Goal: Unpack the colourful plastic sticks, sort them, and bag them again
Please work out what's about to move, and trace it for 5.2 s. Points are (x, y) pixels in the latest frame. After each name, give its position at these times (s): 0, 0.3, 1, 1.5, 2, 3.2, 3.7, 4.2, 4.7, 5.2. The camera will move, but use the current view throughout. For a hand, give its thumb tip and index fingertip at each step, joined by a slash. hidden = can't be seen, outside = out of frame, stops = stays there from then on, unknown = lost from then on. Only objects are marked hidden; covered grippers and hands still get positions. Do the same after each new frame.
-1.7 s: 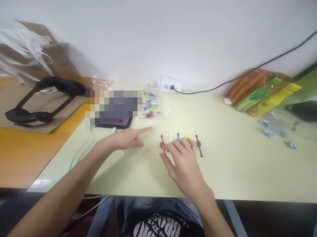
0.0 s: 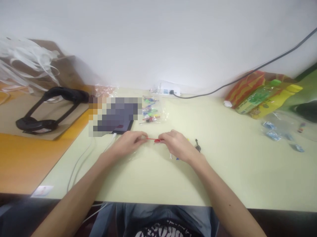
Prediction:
red plastic stick: (158, 141) (159, 143) (155, 146) (155, 142) (148, 151) (143, 153) stops
white plastic stick: (171, 155) (171, 155) (171, 155) (171, 155) (171, 155) (171, 155) (168, 141) (148, 148) (151, 150) (143, 151)
left hand: (147, 140)/(148, 138) (147, 141)/(149, 142) (143, 142)/(143, 146) (147, 140)/(147, 144) (151, 141)/(150, 143) (151, 156)/(155, 135) (150, 154)/(153, 134) (152, 156)/(153, 134) (151, 155)/(154, 135) (153, 156)/(155, 140)
right hand: (168, 140)/(160, 141) (173, 142)/(164, 146) (168, 144)/(161, 147) (167, 142)/(161, 145) (161, 146)/(153, 148) (168, 140)/(169, 133) (172, 144)/(167, 138) (158, 147)/(150, 141) (164, 148)/(164, 150) (150, 147)/(149, 150)

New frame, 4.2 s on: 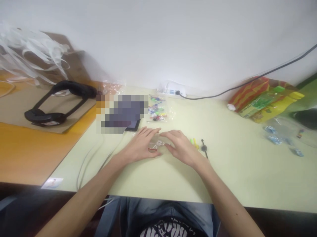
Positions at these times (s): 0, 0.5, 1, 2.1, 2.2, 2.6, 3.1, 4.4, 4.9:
white plastic stick: (159, 144) (160, 146) (153, 147) (150, 146) (150, 146) (150, 146) (150, 146) hidden hidden
blue plastic stick: (187, 143) (187, 143) (187, 143) (180, 146) (180, 145) (174, 146) (165, 145) (152, 145) (152, 145)
green plastic stick: (190, 145) (190, 145) (190, 145) (190, 145) (190, 145) (190, 145) (190, 145) (190, 145) (183, 141)
right hand: (168, 143)/(160, 137) (172, 145)/(171, 148) (160, 144)/(158, 146) (185, 147)/(182, 147) (184, 146)/(182, 147) (178, 148)/(175, 145) (172, 144)/(172, 143) (179, 143)/(180, 139) (183, 145)/(178, 141)

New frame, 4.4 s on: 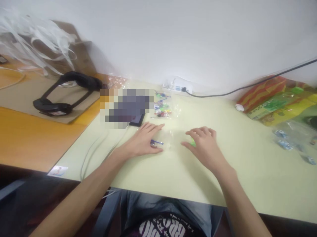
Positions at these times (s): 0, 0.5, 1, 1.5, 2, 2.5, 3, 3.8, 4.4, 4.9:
green plastic stick: (193, 143) (187, 140) (170, 138) (171, 139) (169, 138) (168, 139) (172, 139) (168, 140) (158, 137) (158, 138)
small clear plastic bag: (160, 140) (161, 139) (161, 138) (160, 139) (160, 138) (163, 140) (167, 140) (163, 139) (160, 140) (160, 140)
left hand: (162, 150)/(166, 127) (162, 149)/(165, 125) (162, 148)/(165, 124) (161, 148)/(165, 123) (162, 148)/(165, 124) (163, 141)/(170, 138) (168, 139)/(166, 141) (162, 151)/(167, 129) (164, 149)/(168, 128) (165, 149)/(168, 132)
right hand: (183, 141)/(183, 137) (187, 143)/(182, 139) (174, 142)/(165, 135) (176, 143)/(166, 138) (174, 140)/(165, 134) (181, 144)/(178, 144) (180, 142)/(176, 144) (178, 141)/(178, 144) (168, 136)/(166, 137) (167, 136)/(162, 136)

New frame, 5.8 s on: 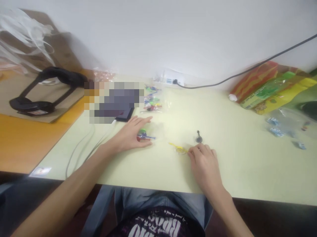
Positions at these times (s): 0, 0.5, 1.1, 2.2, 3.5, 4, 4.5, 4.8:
yellow plastic stick: (180, 149) (159, 131) (147, 133) stops
black plastic stick: (199, 140) (199, 140) hidden (168, 132) (150, 129) (161, 128) (153, 131) (160, 128)
left hand: (151, 142)/(153, 120) (152, 145)/(156, 119) (152, 145)/(155, 120) (153, 144)/(155, 119) (153, 143)/(156, 119) (153, 143)/(155, 119) (155, 145)/(158, 125) (154, 143)/(157, 126)
right hand: (192, 152)/(190, 156) (172, 129)/(170, 133) (175, 129)/(176, 128) (179, 133)/(178, 137) (162, 130)/(158, 132) (174, 127)/(168, 130) (163, 133)/(158, 134) (171, 129)/(165, 130)

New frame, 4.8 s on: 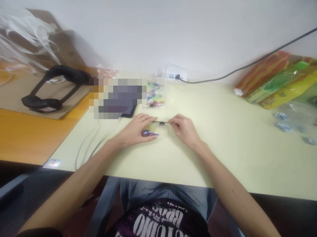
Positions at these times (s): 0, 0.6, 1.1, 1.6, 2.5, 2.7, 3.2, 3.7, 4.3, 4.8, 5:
blue plastic stick: (147, 133) (147, 133) (147, 133) (147, 133) (147, 133) (147, 133) (147, 133) (147, 133) (147, 133) (162, 126) (170, 122)
black plastic stick: (162, 123) (156, 125) (162, 123) (164, 124) (177, 126) (166, 124) (150, 127) (151, 126) (153, 126) (165, 121) (173, 117)
small clear plastic bag: (154, 130) (154, 130) (155, 130) (155, 130) (154, 130) (154, 130) (153, 130) (153, 130) (154, 130) (167, 122) (173, 119)
right hand: (173, 123)/(167, 125) (167, 126)/(161, 127) (174, 122)/(167, 124) (175, 123)/(169, 125) (186, 121)/(182, 124) (176, 122)/(174, 124) (162, 125)/(161, 127) (161, 125)/(160, 127) (165, 125)/(161, 127) (180, 119)/(178, 115) (181, 119)/(180, 119)

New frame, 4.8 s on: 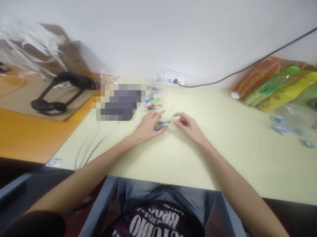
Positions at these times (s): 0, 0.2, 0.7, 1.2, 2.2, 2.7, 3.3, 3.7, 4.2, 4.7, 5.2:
red plastic stick: hidden hidden (164, 135) (171, 136) (164, 140) (163, 141) (162, 140) stops
blue plastic stick: (158, 128) (166, 124) (169, 127) (173, 130) (169, 131) stops
black plastic stick: (161, 123) (169, 119) (166, 120) (169, 124) (168, 124) (167, 125) (167, 123) stops
small clear plastic bag: (163, 124) (168, 121) (165, 126) (168, 132) (164, 132) stops
left hand: (166, 128)/(166, 112) (173, 124)/(173, 108) (165, 114)/(166, 106) (167, 118)/(169, 113) (167, 118)/(168, 113) (167, 119)/(168, 113) (165, 117)/(166, 111) (164, 116)/(167, 108) (163, 115)/(166, 108) (163, 114)/(165, 107) (164, 114)/(164, 109)
right hand: (175, 122)/(173, 118) (176, 121)/(175, 122) (180, 119)/(181, 123) (180, 119)/(181, 124) (176, 121)/(179, 126) (176, 121)/(179, 127) (177, 121)/(179, 126) (176, 120)/(179, 127) (177, 120)/(180, 126) stops

